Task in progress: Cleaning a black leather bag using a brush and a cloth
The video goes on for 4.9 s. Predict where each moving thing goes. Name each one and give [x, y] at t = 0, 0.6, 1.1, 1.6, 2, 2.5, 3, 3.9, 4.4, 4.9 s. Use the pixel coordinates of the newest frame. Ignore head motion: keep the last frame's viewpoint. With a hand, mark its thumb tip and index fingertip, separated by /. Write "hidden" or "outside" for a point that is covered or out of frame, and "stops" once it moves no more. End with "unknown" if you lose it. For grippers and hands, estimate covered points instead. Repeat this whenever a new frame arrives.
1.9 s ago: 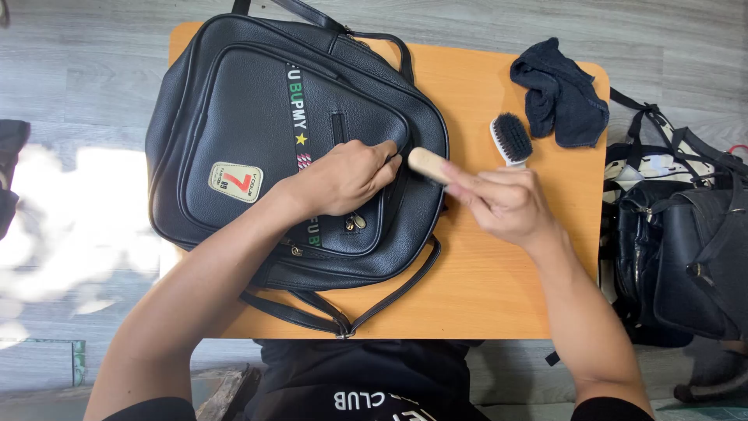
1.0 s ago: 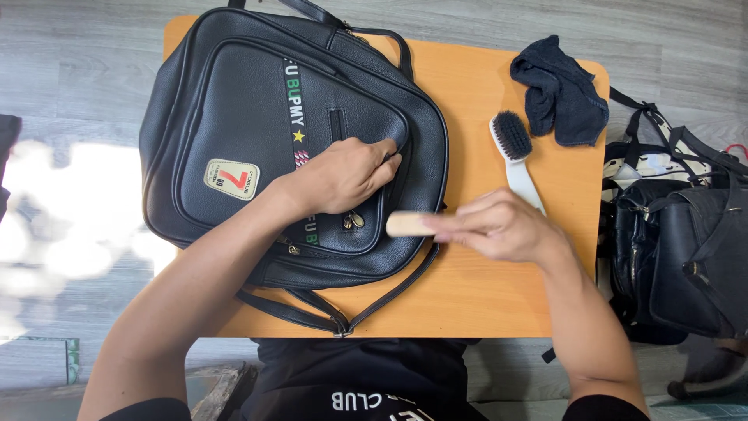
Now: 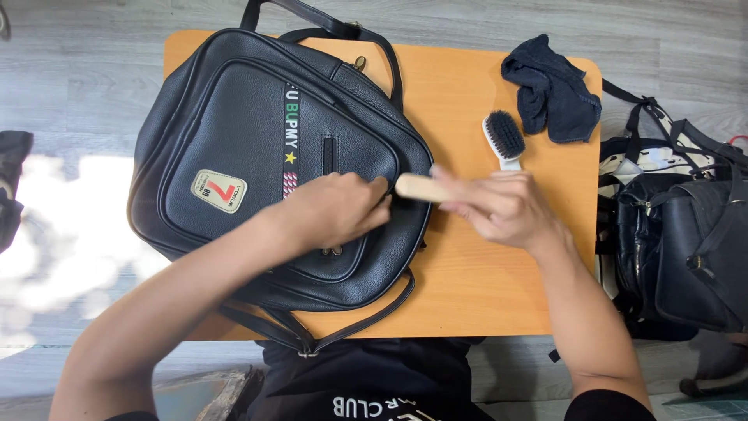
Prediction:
wooden brush: [425, 188] [434, 175] [409, 221] [413, 211] [402, 236] [429, 177] [407, 213] [402, 228] [398, 244] [431, 174]
left hand: [392, 207]/[371, 204] [390, 178]/[377, 191] stops
right hand: [444, 202]/[438, 193] [450, 194]/[437, 165] [427, 227]/[406, 214] [439, 211]/[421, 212] [430, 236]/[406, 233] [458, 197]/[437, 189] [446, 219]/[432, 222] [437, 230]/[414, 233] [432, 246]/[398, 242] [464, 192]/[442, 186]

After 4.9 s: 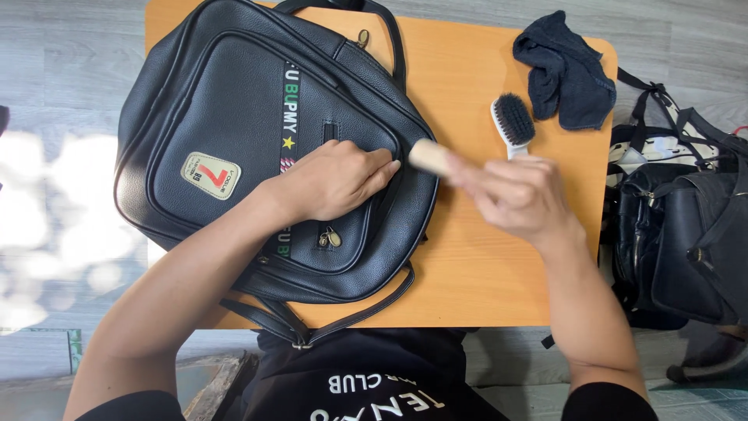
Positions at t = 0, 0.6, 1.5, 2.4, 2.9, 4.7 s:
black leather backpack: [278, 150] [278, 150] [279, 149] [279, 151] [284, 152] [327, 115]
wooden brush: [436, 160] [428, 172] [428, 171] [429, 173] [469, 125] [437, 171]
left hand: [395, 164]/[375, 181] [394, 164]/[376, 181] [393, 163]/[375, 182] [394, 171]/[378, 183] [148, 104]/[98, 94] unknown
right hand: [470, 180]/[447, 174] [463, 184]/[444, 182] [453, 192]/[434, 181] [466, 194]/[444, 193] [467, 152]/[483, 174] [417, 193]/[455, 214]

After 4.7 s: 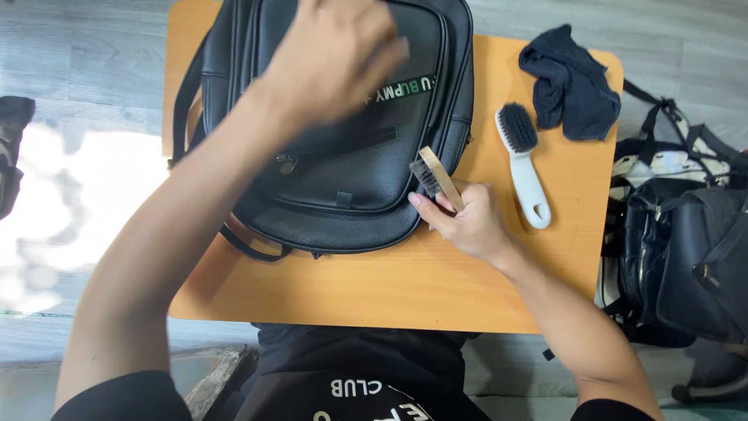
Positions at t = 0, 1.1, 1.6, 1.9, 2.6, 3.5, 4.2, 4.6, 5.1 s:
wooden brush: [438, 179] [455, 165] [463, 172] [424, 192] [423, 194] [384, 221] [383, 221] [375, 245] [415, 207]
right hand: [418, 199]/[453, 221] [440, 170]/[471, 199] [447, 190]/[471, 197] [439, 213]/[444, 189] [441, 200]/[430, 183] [409, 212]/[400, 197] [409, 208]/[402, 196] [401, 229]/[401, 225] [444, 199]/[433, 202]

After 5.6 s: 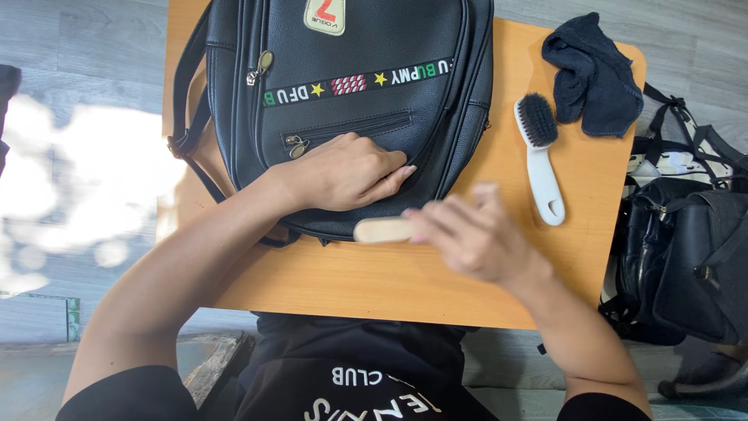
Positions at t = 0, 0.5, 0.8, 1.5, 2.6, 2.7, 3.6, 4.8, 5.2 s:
wooden brush: [387, 229] [397, 213] [382, 220] [362, 237] [414, 218] [442, 179] [455, 163] [416, 232] [427, 220]
right hand: [423, 221]/[414, 217] [418, 224]/[414, 216] [400, 234]/[396, 222] [386, 243]/[389, 231] [447, 197]/[435, 192] [465, 178]/[455, 170] [477, 171]/[471, 159] [451, 213]/[437, 212] [460, 205]/[447, 200]

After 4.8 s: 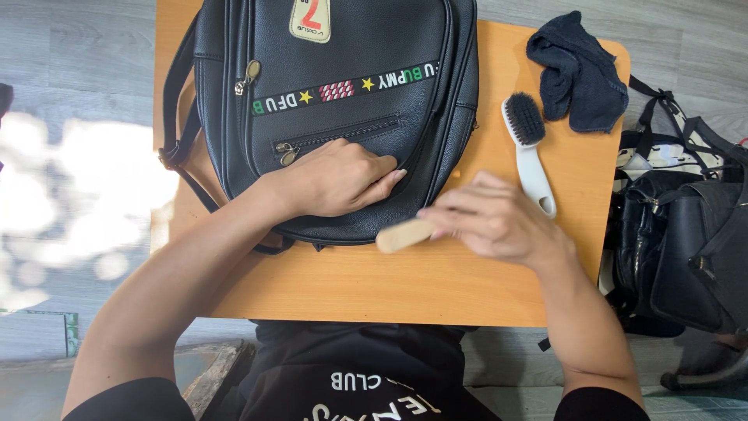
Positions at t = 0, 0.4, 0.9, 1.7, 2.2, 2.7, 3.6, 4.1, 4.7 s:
wooden brush: [408, 234] [419, 222] [452, 155] [424, 211] [454, 154] [434, 192] [428, 204] [440, 164] [432, 175]
left hand: [398, 173]/[374, 189] [399, 174]/[373, 189] [399, 174]/[373, 189] [399, 174]/[373, 189] [399, 174]/[374, 190] [400, 174]/[375, 189] [411, 154]/[380, 172] [407, 142]/[375, 172] [410, 142]/[374, 173]
right hand: [441, 214]/[427, 213] [450, 206]/[437, 201] [472, 172]/[466, 159] [453, 199]/[443, 190] [472, 171]/[467, 160] [455, 191]/[447, 175] [449, 199]/[440, 181] [464, 162]/[459, 148] [456, 163]/[453, 150]

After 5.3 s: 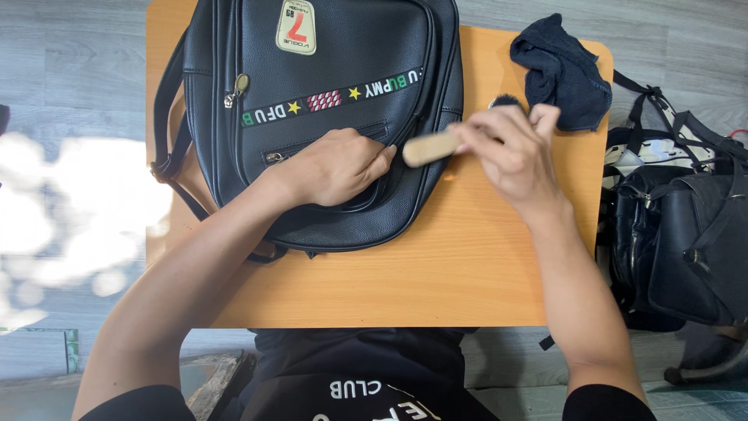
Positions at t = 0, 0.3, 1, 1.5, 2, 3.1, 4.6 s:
wooden brush: [434, 146] [437, 135] [446, 123] [443, 120] [448, 127] [440, 131] [420, 171]
right hand: [460, 139]/[453, 134] [461, 131]/[457, 124] [479, 114]/[471, 112] [455, 147]/[455, 117] [460, 162]/[458, 124] [456, 169]/[444, 132] [447, 201]/[428, 171]

